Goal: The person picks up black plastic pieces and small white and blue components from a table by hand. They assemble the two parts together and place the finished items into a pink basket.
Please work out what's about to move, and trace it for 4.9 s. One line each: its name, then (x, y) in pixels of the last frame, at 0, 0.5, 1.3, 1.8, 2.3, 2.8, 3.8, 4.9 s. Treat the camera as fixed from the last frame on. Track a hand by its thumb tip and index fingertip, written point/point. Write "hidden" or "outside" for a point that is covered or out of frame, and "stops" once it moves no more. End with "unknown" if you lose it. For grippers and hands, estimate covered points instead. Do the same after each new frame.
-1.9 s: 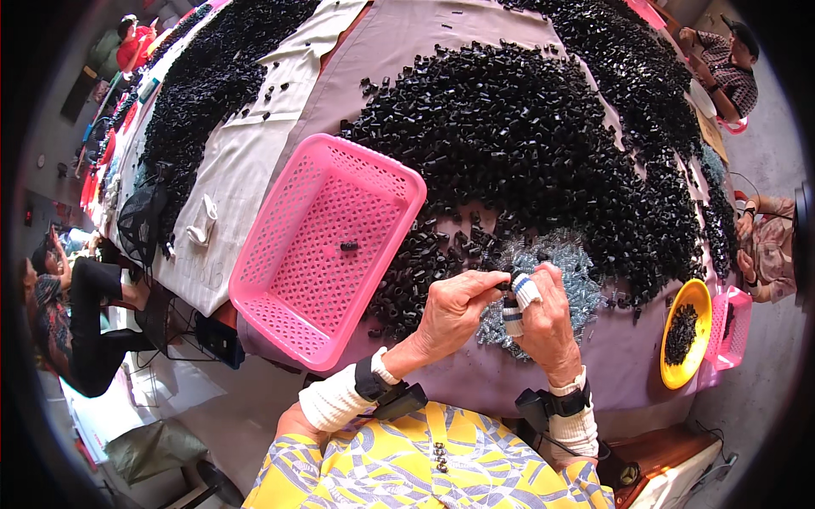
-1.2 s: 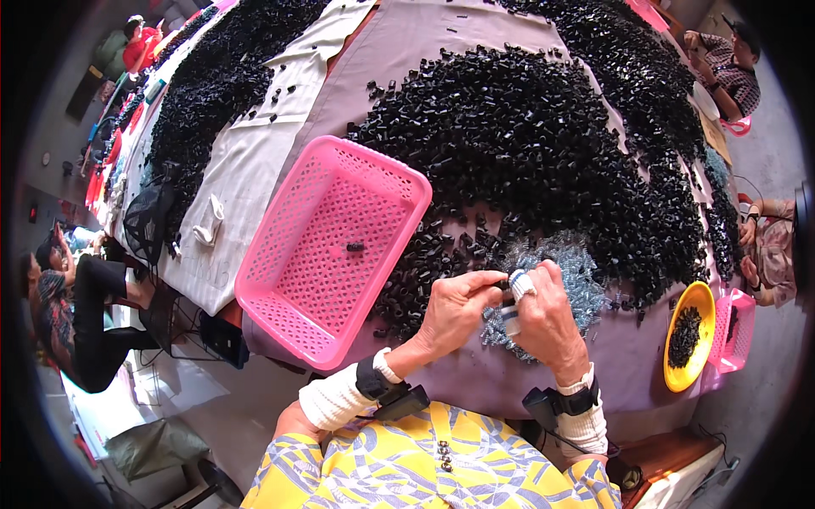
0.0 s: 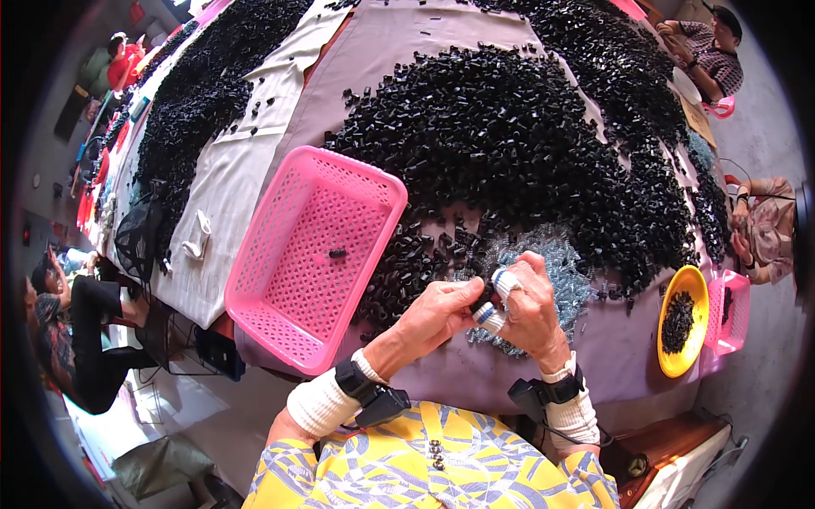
black plastic clip: (484, 295) (473, 296) (406, 296) (421, 306) (300, 220) stops
left hand: (472, 279)/(487, 293) (466, 298)/(481, 306) (393, 309)/(419, 309) (398, 311)/(432, 325) (395, 288)/(420, 287) (429, 280)/(435, 273) (430, 276)/(442, 265) (427, 284)/(430, 271)
right hand: (478, 304)/(493, 286) (470, 314)/(479, 285) (494, 289)/(489, 272) (481, 300)/(485, 285) (472, 298)/(464, 284) (476, 292)/(473, 276) (461, 287)/(447, 265) (462, 301)/(461, 297)

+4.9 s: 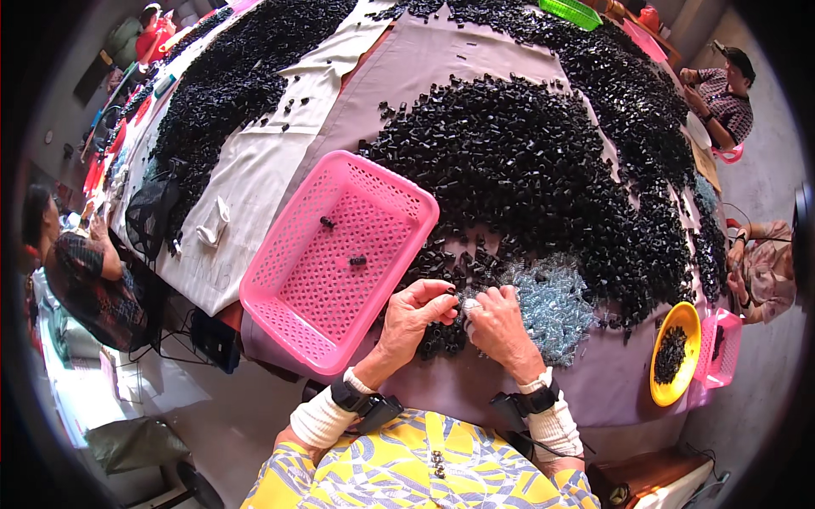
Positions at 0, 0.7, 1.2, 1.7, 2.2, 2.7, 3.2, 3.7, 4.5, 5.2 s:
black plastic clip: (452, 291) (453, 295) (475, 298) (498, 305) (493, 306) (451, 303) (444, 299) (442, 297) (453, 294) (472, 289)
small metal spring: hidden hidden (484, 296) (501, 304) (495, 304) (453, 303) (445, 298) (444, 297) (454, 294) (474, 288)
black plastic clip half: hidden hidden hidden hidden hidden hidden hidden hidden (482, 280) (486, 301)
left hand: (447, 298)/(450, 287) (448, 300)/(451, 288) (469, 304)/(472, 293) (494, 315)/(500, 298) (485, 316)/(491, 298) (450, 312)/(452, 299) (441, 306)/(443, 294) (441, 305)/(443, 293) (451, 301)/(453, 288) (472, 296)/(473, 283)
right hand: (473, 319)/(473, 315) (472, 312)/(471, 306) (501, 299)/(501, 296) (506, 309)/(505, 303) (496, 313)/(501, 297) (498, 292)/(495, 278) (478, 280)/(470, 267) (482, 290)/(478, 284) (480, 293)/(479, 280) (487, 310)/(492, 298)

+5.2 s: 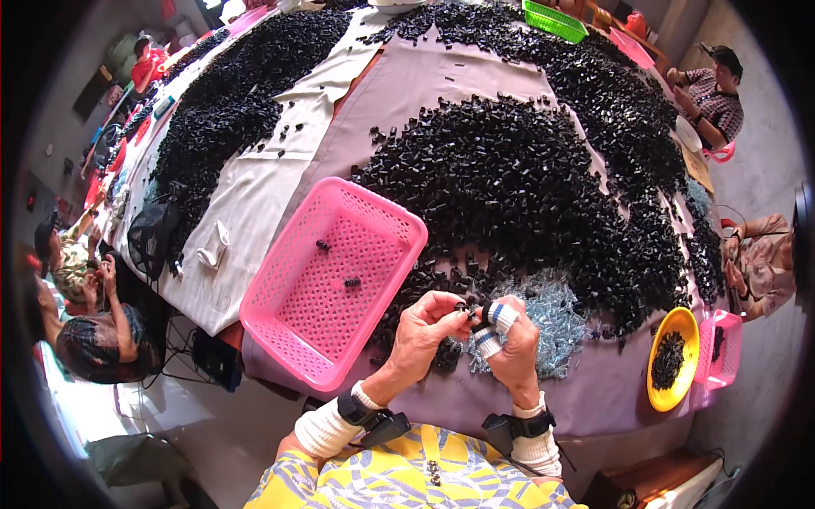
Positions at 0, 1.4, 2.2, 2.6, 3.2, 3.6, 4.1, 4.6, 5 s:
black plastic clip: (461, 307) (476, 294) (489, 301) (490, 304) (489, 302) (489, 303) (486, 305) stops
black plastic clip half: (475, 318) (486, 295) (496, 300) (495, 304) (494, 299) (492, 302) (489, 303) hidden hidden
left hand: (461, 313)/(462, 301) (474, 305)/(474, 290) (481, 311)/(488, 290) (478, 315)/(487, 295) (479, 314)/(485, 293) (481, 316)/(487, 294) (476, 316)/(483, 293) (481, 314)/(487, 298) (475, 306)/(487, 306)
right hand: (476, 327)/(480, 315) (492, 315)/(490, 297) (496, 312)/(504, 290) (496, 314)/(499, 298) (499, 316)/(498, 297) (496, 327)/(499, 302) (497, 326)/(495, 303) (500, 324)/(497, 302) (485, 318)/(493, 304)

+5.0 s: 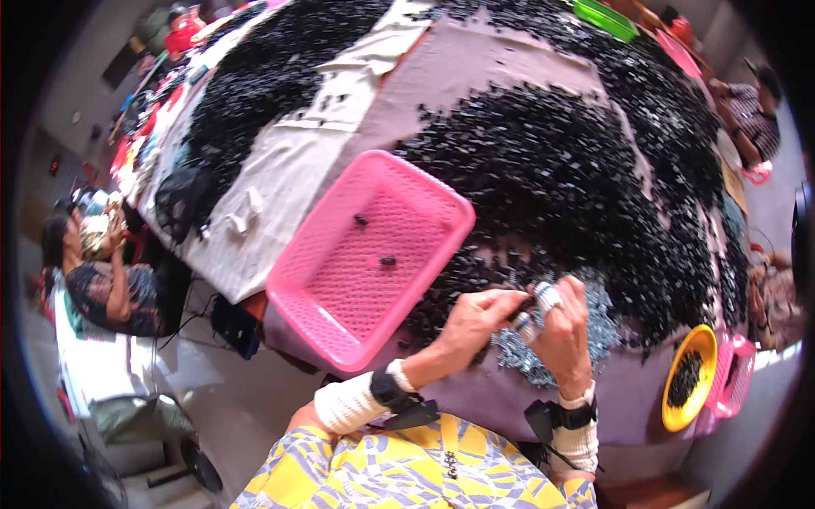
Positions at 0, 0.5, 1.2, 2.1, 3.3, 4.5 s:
black plastic clip: (525, 304) (510, 309) (521, 321) (490, 317) (494, 322) (500, 316)
left hand: (516, 299)/(527, 300) (504, 297)/(519, 308) (513, 313)/(523, 328) (475, 313)/(490, 324) (479, 319)/(492, 332) (490, 317)/(503, 332)
right hand: (524, 313)/(535, 300) (514, 321)/(525, 306) (503, 331)/(518, 316) (511, 355)/(517, 318) (637, 363)/(636, 342) (628, 432)/(630, 420)

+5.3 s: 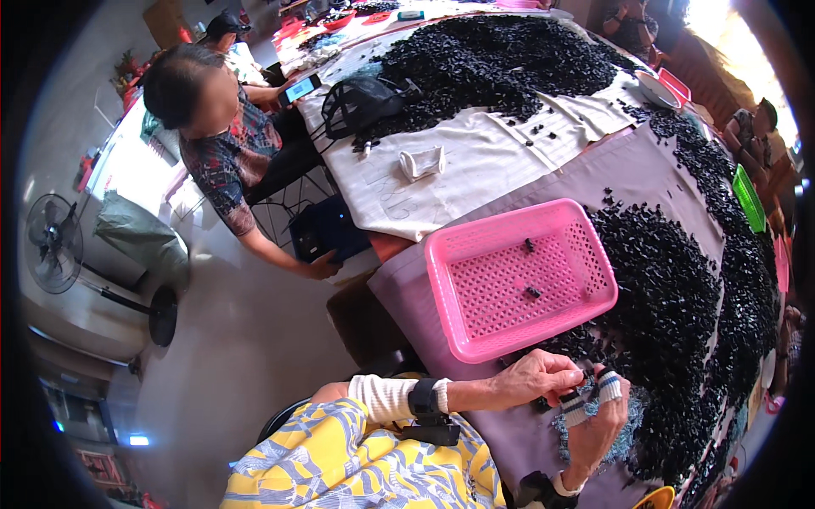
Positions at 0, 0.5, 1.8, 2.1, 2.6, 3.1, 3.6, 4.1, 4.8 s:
black plastic clip: (586, 374) (593, 382) (537, 311) (533, 254) stops
left hand: (577, 377)/(580, 387) (587, 380)/(589, 393) (551, 326)/(549, 319) (535, 361)/(548, 315) (531, 341)/(554, 311) (567, 411)/(579, 394) (566, 408)/(574, 393) (563, 410)/(569, 396) (574, 411)/(582, 397)
right hand: (575, 391)/(597, 371) (576, 396)/(599, 385) (568, 387)/(594, 368) (566, 391)/(582, 380) (595, 401)/(605, 394) (585, 391)/(588, 382) (581, 392)/(586, 383) (580, 390)/(586, 382) (587, 403)/(592, 394)

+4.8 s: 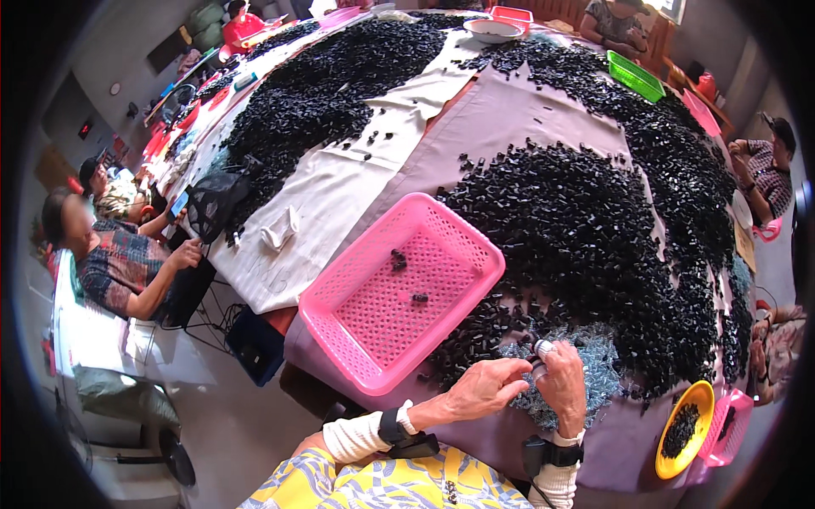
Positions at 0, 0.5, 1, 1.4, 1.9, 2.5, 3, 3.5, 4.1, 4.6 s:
black plastic clip half: hidden hidden hidden hidden hidden hidden (510, 335) (500, 337) (498, 352) (512, 352)
left hand: (524, 385)/(527, 367) (503, 374)/(503, 360) (495, 368)/(494, 354) (484, 367)/(483, 353) (486, 365)/(484, 355) (488, 363)/(486, 354) (505, 343)/(509, 331) (491, 332)/(496, 334) (491, 352)/(496, 346) (503, 351)/(509, 346)
right hand: (541, 367)/(540, 357) (565, 370)/(564, 357) (567, 377)/(566, 365) (553, 373)/(551, 362) (534, 363)/(530, 351) (529, 339)/(526, 333) (510, 348)/(516, 333) (514, 379)/(513, 375) (513, 371)/(511, 364) (528, 359)/(530, 341)

